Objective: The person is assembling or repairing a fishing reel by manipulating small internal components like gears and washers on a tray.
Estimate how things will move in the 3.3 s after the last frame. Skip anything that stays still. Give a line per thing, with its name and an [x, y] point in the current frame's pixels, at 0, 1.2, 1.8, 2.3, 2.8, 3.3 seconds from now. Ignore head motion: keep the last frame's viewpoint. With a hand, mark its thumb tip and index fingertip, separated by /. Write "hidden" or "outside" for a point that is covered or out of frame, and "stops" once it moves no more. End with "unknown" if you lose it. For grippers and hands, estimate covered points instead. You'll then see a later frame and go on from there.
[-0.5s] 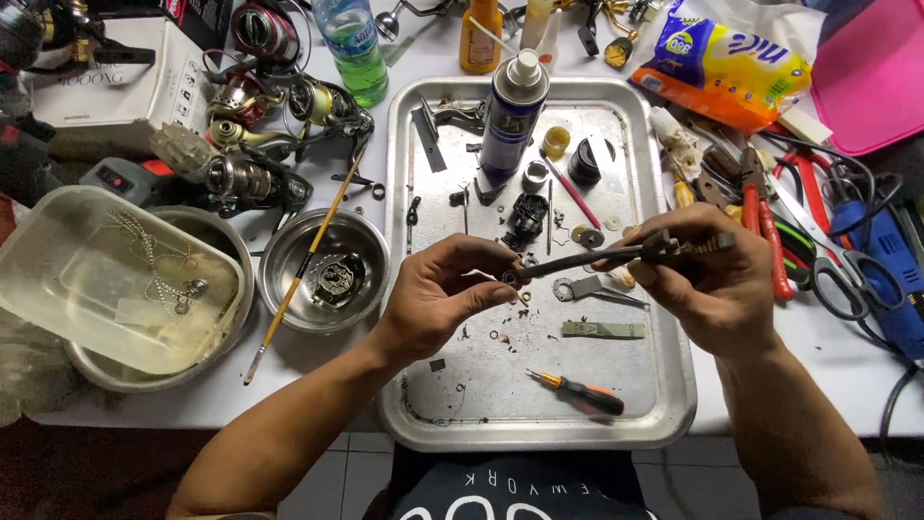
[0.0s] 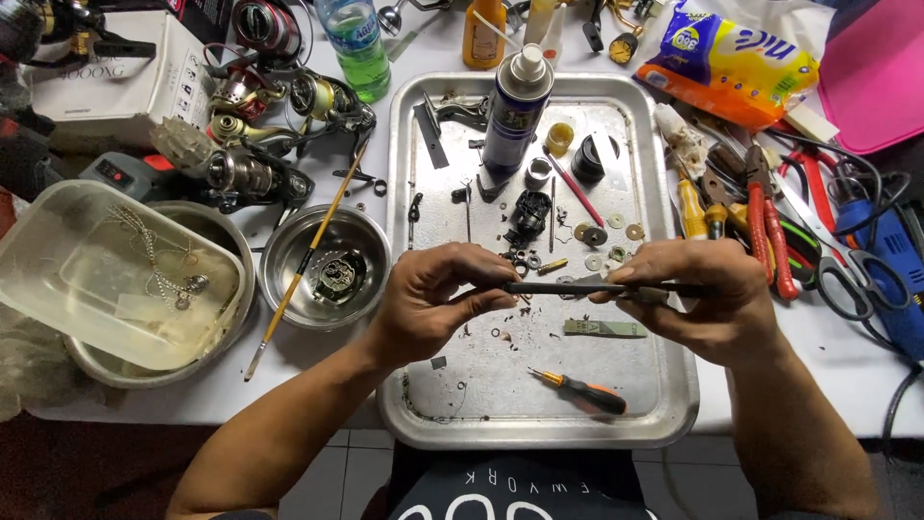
long dark metal file: [606, 290] [592, 308] [680, 237] [855, 168] [839, 149] [824, 144]
small metal reel part: [508, 287] hidden [507, 256] [520, 264] [510, 253] [509, 250]
left hand: [506, 306]/[505, 282] [511, 314]/[508, 294] [495, 267]/[493, 248] [509, 277]/[515, 263] [503, 271]/[505, 246] [499, 263]/[501, 242]
right hand: [624, 308]/[619, 279] [601, 317]/[594, 296] [689, 253]/[676, 237] [872, 171]/[911, 148] [817, 194]/[879, 160] [795, 173]/[859, 148]

